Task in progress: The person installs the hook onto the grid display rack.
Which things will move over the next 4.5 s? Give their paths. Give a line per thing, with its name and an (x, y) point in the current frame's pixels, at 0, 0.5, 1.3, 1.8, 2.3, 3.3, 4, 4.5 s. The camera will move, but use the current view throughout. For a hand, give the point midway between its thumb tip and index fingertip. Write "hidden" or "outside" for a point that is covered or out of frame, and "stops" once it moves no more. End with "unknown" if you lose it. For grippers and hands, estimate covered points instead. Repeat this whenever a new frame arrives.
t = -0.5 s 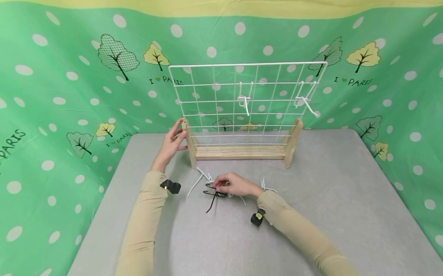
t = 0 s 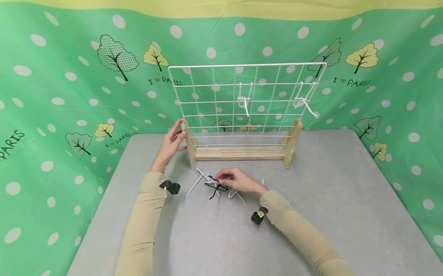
black wire hook: (217, 187) (221, 177) (221, 167) (220, 157) (216, 148) (200, 133) (195, 117) (190, 108)
right hand: (214, 183) (219, 173) (219, 161) (217, 152) (214, 142) (198, 125) (194, 109) (191, 100)

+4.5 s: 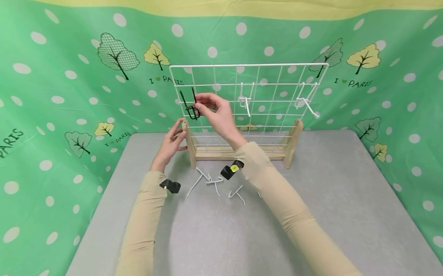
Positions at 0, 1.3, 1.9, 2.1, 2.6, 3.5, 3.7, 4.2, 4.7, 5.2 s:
black wire hook: (190, 107) (186, 96) (185, 98) (185, 100) (187, 102) stops
right hand: (192, 100) (188, 90) (187, 92) (187, 96) (190, 105) (203, 131) (206, 136) (214, 145) (220, 151) (225, 160)

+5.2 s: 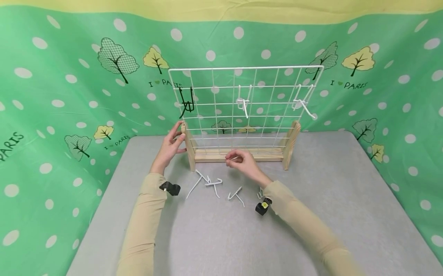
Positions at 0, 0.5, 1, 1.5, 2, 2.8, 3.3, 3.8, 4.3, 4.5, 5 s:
short white wire hook: (236, 195) (236, 195) (236, 195) (236, 195) (236, 194) (234, 189) (236, 183) (239, 179) (242, 174) (245, 170) (251, 165)
right hand: (224, 161) (229, 172) (233, 183) (234, 188) (235, 194) (233, 189) (237, 182) (239, 177) (243, 173) (246, 169) (254, 162)

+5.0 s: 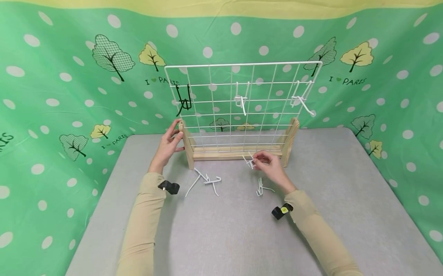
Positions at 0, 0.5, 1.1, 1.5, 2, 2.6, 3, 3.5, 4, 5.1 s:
short white wire hook: (250, 163) (255, 156) (262, 148) (266, 143) (270, 139) (273, 132) stops
right hand: (252, 160) (258, 155) (264, 147) (269, 142) (273, 137) (276, 130) (274, 131) (273, 135) (272, 147) (269, 163)

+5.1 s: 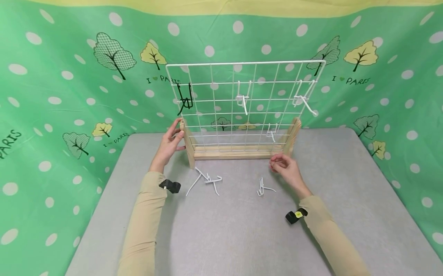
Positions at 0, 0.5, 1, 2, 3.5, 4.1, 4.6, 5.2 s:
short white wire hook: (262, 187) (262, 187) (262, 187) (261, 187) (256, 185) (254, 183) (254, 181) (253, 179)
right hand: (270, 163) (266, 171) (263, 177) (260, 185) (256, 185) (256, 182) stops

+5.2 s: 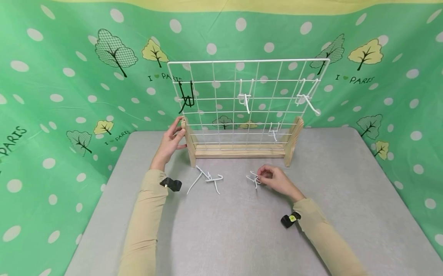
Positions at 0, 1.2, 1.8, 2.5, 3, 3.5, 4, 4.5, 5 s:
short white wire hook: (255, 179) (251, 172) (249, 162) (248, 150) (250, 141) (252, 135) (255, 133) stops
right hand: (256, 178) (253, 171) (252, 161) (250, 149) (252, 139) (254, 135) (257, 132) stops

